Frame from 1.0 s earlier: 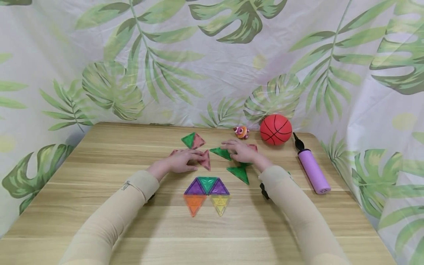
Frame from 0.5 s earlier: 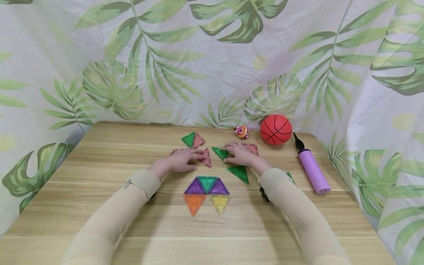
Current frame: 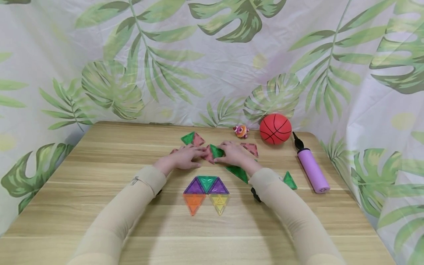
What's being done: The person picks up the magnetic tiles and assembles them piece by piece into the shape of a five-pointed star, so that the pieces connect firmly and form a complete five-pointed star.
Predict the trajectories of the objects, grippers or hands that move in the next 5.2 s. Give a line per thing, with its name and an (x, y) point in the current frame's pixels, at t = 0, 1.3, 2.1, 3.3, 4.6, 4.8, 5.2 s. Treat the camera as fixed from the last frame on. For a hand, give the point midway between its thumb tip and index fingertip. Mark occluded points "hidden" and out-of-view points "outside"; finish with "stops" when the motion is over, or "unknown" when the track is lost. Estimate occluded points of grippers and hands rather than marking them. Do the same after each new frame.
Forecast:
green triangular magnetic tile: (239, 172) (241, 174) (234, 169) (232, 167) (235, 170) stops
green triangular magnetic tile: hidden (244, 160) (258, 174) (256, 183) (233, 178) stops
left hand: (197, 158) (227, 178) (223, 173) (222, 163) (223, 166) stops
right hand: (208, 153) (237, 162) (250, 176) (248, 185) (233, 178) (243, 174) (270, 179)

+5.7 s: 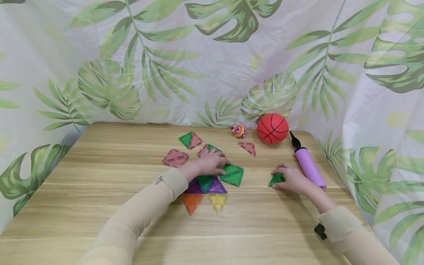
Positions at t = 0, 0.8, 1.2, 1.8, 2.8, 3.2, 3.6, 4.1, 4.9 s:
green triangular magnetic tile: (277, 179) (266, 171) (266, 170) (260, 167) (255, 158) stops
left hand: (220, 167) (234, 150) (233, 151) (234, 159) (236, 157) (233, 156) (217, 160) (195, 180) (193, 180)
right hand: (264, 179) (254, 172) (253, 172) (250, 168) (247, 155) (247, 155) (235, 163) (214, 183) (207, 179)

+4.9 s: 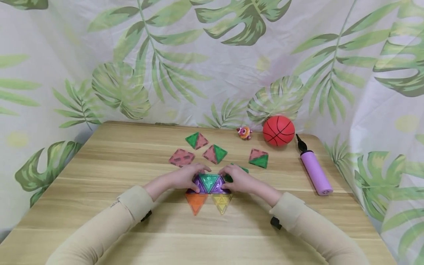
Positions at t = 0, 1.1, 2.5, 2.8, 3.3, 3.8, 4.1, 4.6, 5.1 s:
left hand: (198, 179) (192, 177) (202, 184) (202, 187) (206, 188) (190, 164) (177, 152) stops
right hand: (212, 179) (214, 176) (207, 185) (206, 188) (210, 189) (210, 189) stops

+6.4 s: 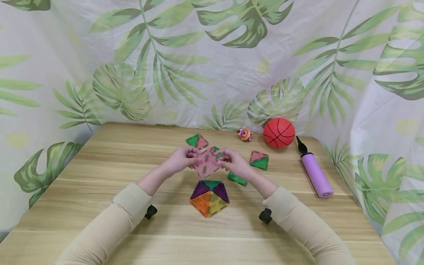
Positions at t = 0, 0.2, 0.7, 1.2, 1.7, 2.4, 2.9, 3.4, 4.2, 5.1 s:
pink two-triangle magnetic tile diamond: (207, 164) (209, 166) (211, 172) (211, 176) (211, 176) (205, 178) (203, 180) (202, 187) stops
green triangular magnetic tile: (242, 169) (242, 169) (242, 169) (242, 169) (242, 169) (241, 168) (241, 169) (239, 167) (231, 160) (223, 167)
green triangular magnetic tile: (237, 179) (237, 179) (237, 179) (237, 179) (237, 179) (236, 174) (236, 175) (236, 174) (228, 167) (212, 165)
left hand: (194, 157) (196, 160) (199, 165) (199, 172) (204, 166) (196, 171) (195, 175) (191, 182) (201, 157) (203, 161)
right hand: (209, 157) (211, 159) (212, 167) (210, 173) (218, 166) (233, 172) (233, 172) (233, 170) (223, 156) (216, 159)

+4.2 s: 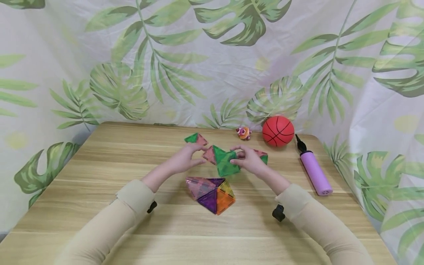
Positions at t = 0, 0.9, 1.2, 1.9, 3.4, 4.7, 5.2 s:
multicolored five-triangle magnetic tile assembly: (217, 197) (217, 197) (217, 197) (217, 197) (220, 196) (225, 189) (225, 189)
pink two-triangle magnetic tile diamond: (200, 187) (200, 187) (200, 187) (200, 187) (201, 193) (210, 198) (209, 199)
green triangular magnetic tile: (229, 160) (221, 167) (222, 170) (219, 173) (216, 174) (206, 177) (205, 178)
green triangular magnetic tile: (226, 169) (211, 168) (211, 171) (211, 174) (209, 176) (202, 185) (201, 185)
left hand: (200, 156) (202, 160) (200, 165) (201, 167) (202, 169) (195, 178) (195, 179)
right hand: (222, 155) (214, 158) (213, 161) (212, 164) (250, 156) stops

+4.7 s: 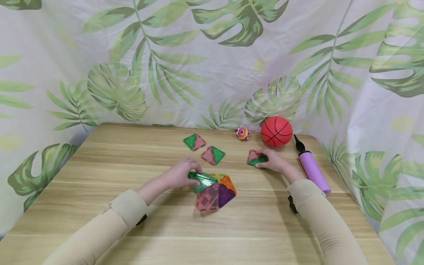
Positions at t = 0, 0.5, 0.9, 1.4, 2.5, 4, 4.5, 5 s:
green triangular magnetic tile: (258, 160) (255, 162) (257, 165) (250, 162) (227, 162) (223, 170) (222, 168) (221, 166)
pink triangular magnetic tile: (253, 155) (255, 155) (256, 155) (248, 151) (217, 161) (215, 169) stops
left hand: (194, 178) (193, 180) (193, 180) (197, 173) (208, 156) (203, 166) (194, 155) (194, 159)
right hand: (247, 157) (248, 157) (248, 155) (242, 149) (220, 154) (215, 164) (213, 167) (206, 183)

